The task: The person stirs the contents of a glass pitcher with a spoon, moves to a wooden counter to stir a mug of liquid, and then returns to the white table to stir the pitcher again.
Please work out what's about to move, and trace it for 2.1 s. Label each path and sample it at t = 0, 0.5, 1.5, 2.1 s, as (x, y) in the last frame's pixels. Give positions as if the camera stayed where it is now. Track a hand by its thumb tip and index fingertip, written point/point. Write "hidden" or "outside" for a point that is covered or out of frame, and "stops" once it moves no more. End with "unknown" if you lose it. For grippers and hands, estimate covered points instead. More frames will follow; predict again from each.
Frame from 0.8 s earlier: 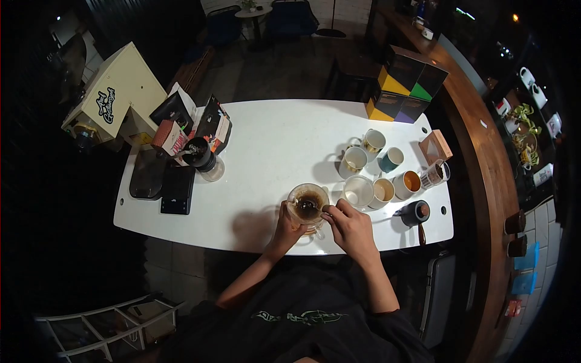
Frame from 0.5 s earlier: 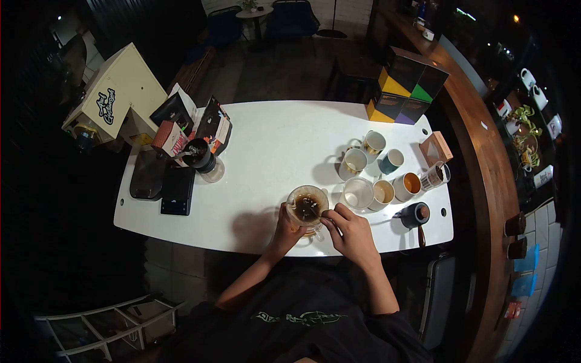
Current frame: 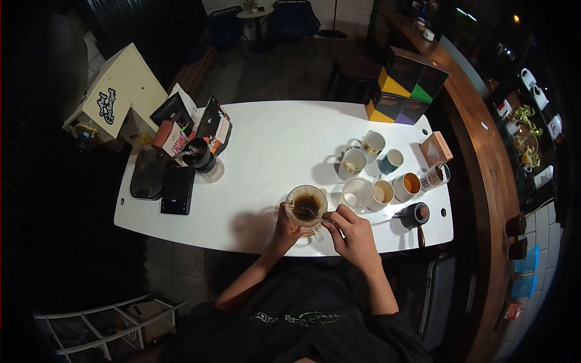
metal spoon: (320, 218) (320, 214) (326, 212) (331, 212)
left hand: (305, 225)/(295, 204) (306, 225)/(294, 203) (292, 232)/(280, 217) (287, 255)/(283, 253)
right hand: (326, 224)/(326, 220) (325, 218)/(328, 215) (337, 208)/(345, 210) (351, 265)/(351, 268)

